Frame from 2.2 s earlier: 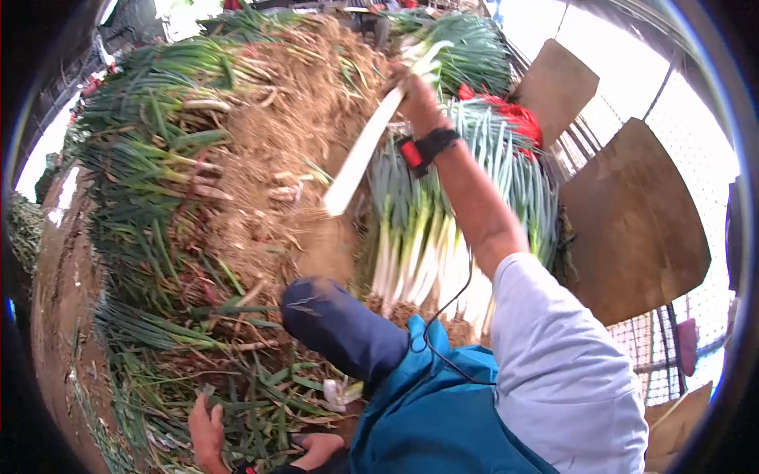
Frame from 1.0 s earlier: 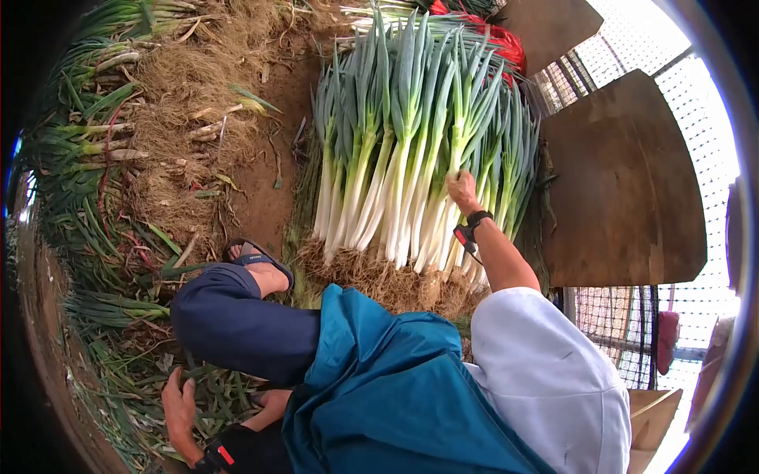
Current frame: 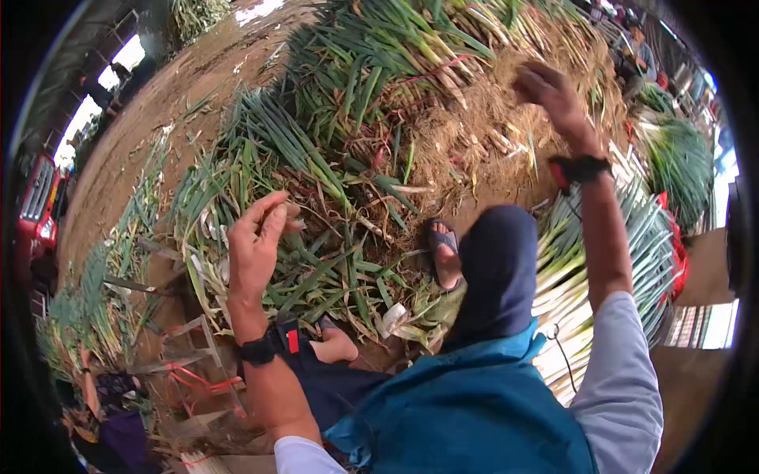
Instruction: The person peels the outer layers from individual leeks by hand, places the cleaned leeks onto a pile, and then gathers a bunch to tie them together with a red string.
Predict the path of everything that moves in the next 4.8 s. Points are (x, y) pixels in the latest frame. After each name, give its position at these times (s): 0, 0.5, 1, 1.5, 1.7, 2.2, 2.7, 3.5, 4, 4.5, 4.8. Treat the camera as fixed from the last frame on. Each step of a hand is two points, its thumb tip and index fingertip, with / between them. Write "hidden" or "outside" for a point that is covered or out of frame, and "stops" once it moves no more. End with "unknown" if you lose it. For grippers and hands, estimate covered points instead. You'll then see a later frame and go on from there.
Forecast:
leek with long green leaves: (326, 180) (329, 182) (278, 160) (256, 215) (251, 216) (245, 174) (251, 171) (350, 130) (454, 76) (447, 101) (416, 97)
left hand: (281, 211)/(284, 200) (254, 254)/(255, 248) (287, 246)/(288, 241) (272, 230)/(278, 225) (270, 236)/(284, 232) (251, 212)/(279, 214) (270, 222)/(278, 217) (337, 210)/(340, 216) (366, 187)/(345, 165) (397, 193)/(371, 175) (365, 205)/(364, 211)
right hand: (526, 73)/(516, 69) (372, 240)/(379, 229) (319, 198)/(313, 193) (285, 208)/(294, 203) (252, 191)/(261, 187) (279, 211)/(283, 213) (332, 196)/(340, 212) (347, 103)/(340, 95) (451, 70)/(437, 69) (428, 89)/(425, 99) (434, 81)/(426, 92)

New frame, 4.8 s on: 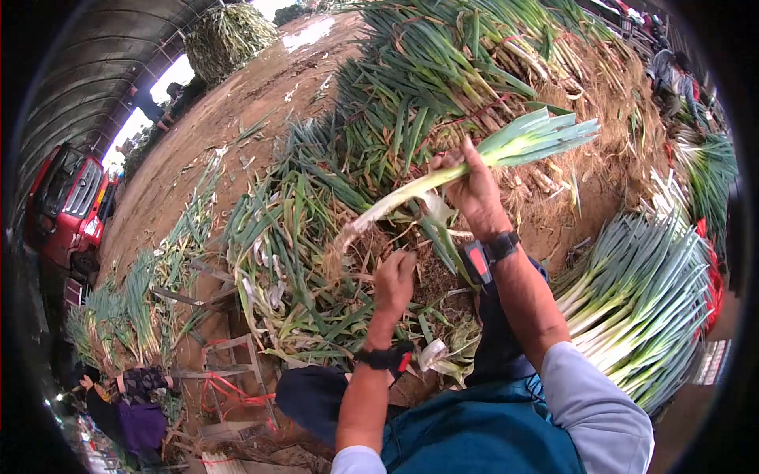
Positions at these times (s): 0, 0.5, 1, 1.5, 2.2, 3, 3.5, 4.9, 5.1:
leek with long green leaves: (451, 174) (455, 167) (455, 169) (496, 179) (498, 146) (453, 172) (408, 167) (357, 204) (358, 209)
left hand: (409, 256)/(408, 261) (403, 259)/(397, 251) (397, 218)/(409, 226) (421, 284)/(423, 277) (436, 230)/(419, 215) (419, 292)/(414, 296) (390, 252)/(406, 260) (381, 331)/(368, 315) (384, 341)/(378, 323)
right hand: (473, 139)/(465, 150) (475, 133)/(471, 146) (487, 129)/(484, 142) (526, 138)/(527, 149) (485, 141)/(481, 143) (464, 149)/(461, 147) (412, 217)/(407, 212) (373, 232)/(364, 234) (373, 232)/(364, 235)

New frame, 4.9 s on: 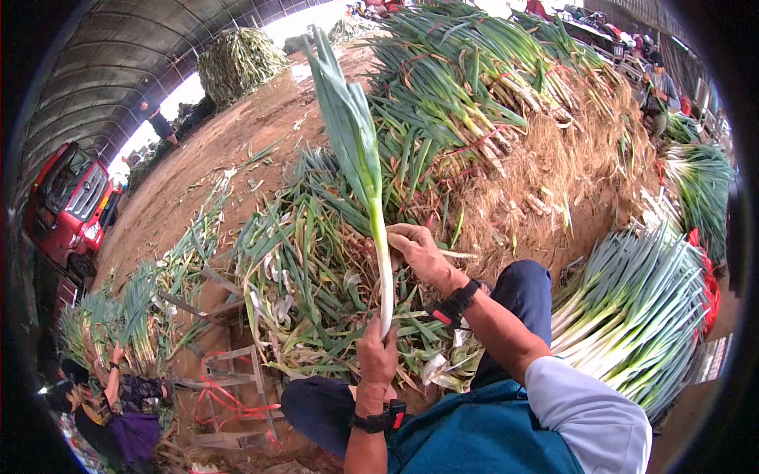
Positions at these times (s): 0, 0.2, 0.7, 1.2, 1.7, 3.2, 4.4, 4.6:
leek with long green leaves: (376, 213) (378, 216) (377, 261) (389, 264) (367, 146) (609, 369) hidden hidden
slender leek with green leaves: (356, 219) (356, 219) (356, 219) (356, 219) (356, 219) (356, 219) (393, 235) (362, 236)
left hand: (392, 327)/(381, 313) (396, 335)/(390, 319) (385, 319)/(394, 321) (406, 346)/(400, 331) (413, 307)/(414, 308) (377, 306)/(367, 294) (315, 285)/(322, 286) (325, 285)/(331, 285)
right hand: (389, 236)/(381, 239) (391, 234)/(382, 238) (431, 368)/(415, 365) (384, 286)/(381, 269) (365, 125)/(346, 142) (622, 360)/(627, 357) (445, 269)/(447, 263) (386, 266)/(383, 266)

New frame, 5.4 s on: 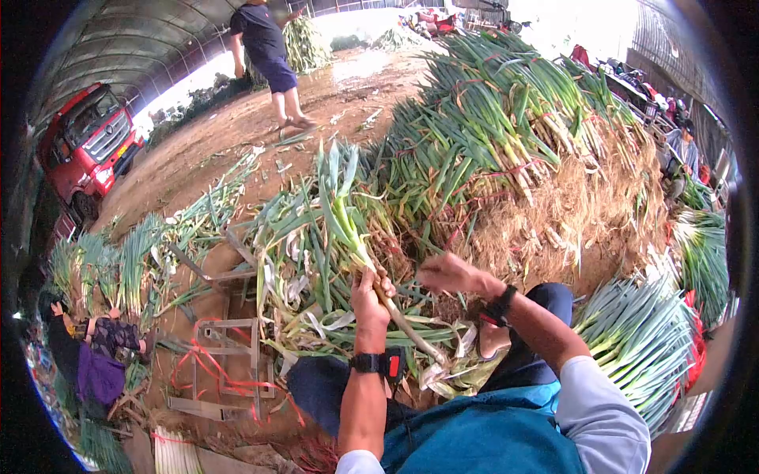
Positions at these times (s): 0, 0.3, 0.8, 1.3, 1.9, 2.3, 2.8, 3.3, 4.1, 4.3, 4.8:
slender leek with green leaves: (365, 261) (370, 250) (392, 247) (433, 227) (450, 221) (451, 225) (477, 204) (467, 194) (500, 195) (479, 190) (391, 212)
left hand: (367, 268)/(372, 266) (371, 265)/(380, 263) (394, 266)/(394, 262) (399, 272)/(397, 277) (443, 244)/(437, 241) (456, 233)/(449, 237) (397, 304)/(391, 302) (444, 252)/(431, 233) (363, 271)/(357, 261) (448, 260)/(429, 239) (368, 190)/(381, 198)
right hand: (421, 280)/(423, 277) (371, 232)/(377, 236) (417, 244)/(417, 226) (450, 201)/(438, 195) (465, 197)/(453, 191) (468, 195)/(458, 192) (495, 184)/(486, 184) (495, 169)/(480, 168) (522, 165)/(516, 170) (505, 170)/(496, 172) (435, 229)/(445, 196)

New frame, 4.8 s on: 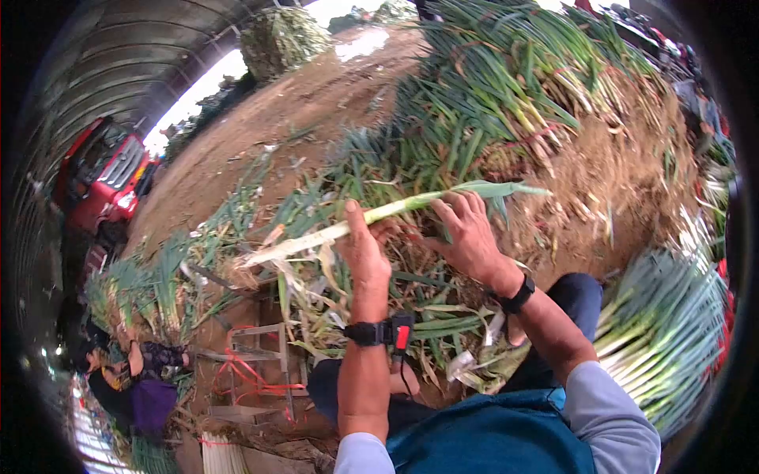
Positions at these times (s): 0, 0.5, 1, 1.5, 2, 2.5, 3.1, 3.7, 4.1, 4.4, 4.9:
slender leek with green leaves: (391, 210) (361, 212) (371, 222) (389, 219) (402, 225) (497, 210) (471, 236) (708, 203) hidden (660, 406) (632, 431)
left hand: (346, 204)/(365, 207) (377, 230)/(372, 222) (371, 247)/(366, 239) (343, 286)/(342, 286) (363, 233)/(371, 243) (326, 260)/(320, 263) (333, 200)/(346, 200) (402, 224)/(406, 221) (462, 260)/(459, 259) (460, 279)/(452, 274) (482, 287)/(474, 279)
right hand: (428, 237)/(434, 198) (403, 238)/(401, 224) (405, 252)/(391, 228) (417, 235)/(417, 220) (431, 234)/(425, 214) (515, 220)/(509, 204) (489, 238)/(489, 235) (713, 188)/(712, 187) unknown

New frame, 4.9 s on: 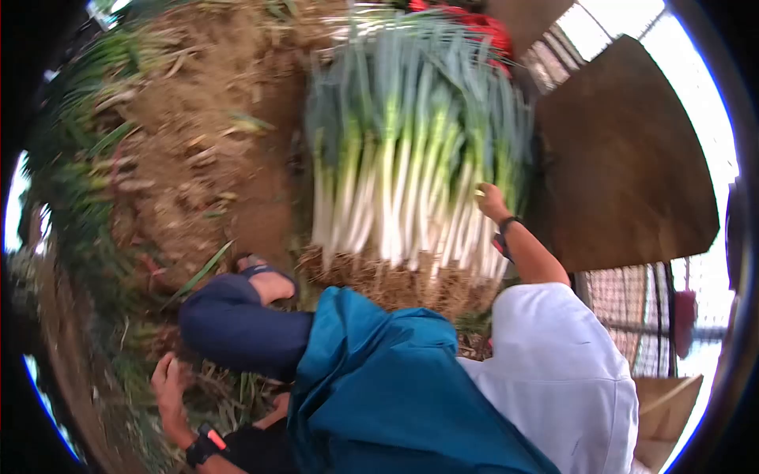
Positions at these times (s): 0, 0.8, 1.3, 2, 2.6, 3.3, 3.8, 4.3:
bundle of unpeeled leeks tied with red string: (134, 348) (134, 348) (134, 348) (129, 353) (127, 351) (143, 353) (131, 320) (139, 316)
left hand: (172, 362)/(172, 355) (128, 438)/(128, 429) (153, 453)/(153, 446) (147, 435)/(149, 429) (148, 410)/(150, 406) (162, 402)/(159, 400) (182, 373)/(181, 369) (176, 379)/(173, 380)
right hand: (477, 196)/(476, 186) (101, 303)/(101, 299) (160, 342)/(168, 322) (148, 364)/(152, 361) (143, 359)/(146, 355) (168, 346)/(168, 333) (130, 287)/(133, 272) (143, 280)/(143, 268)

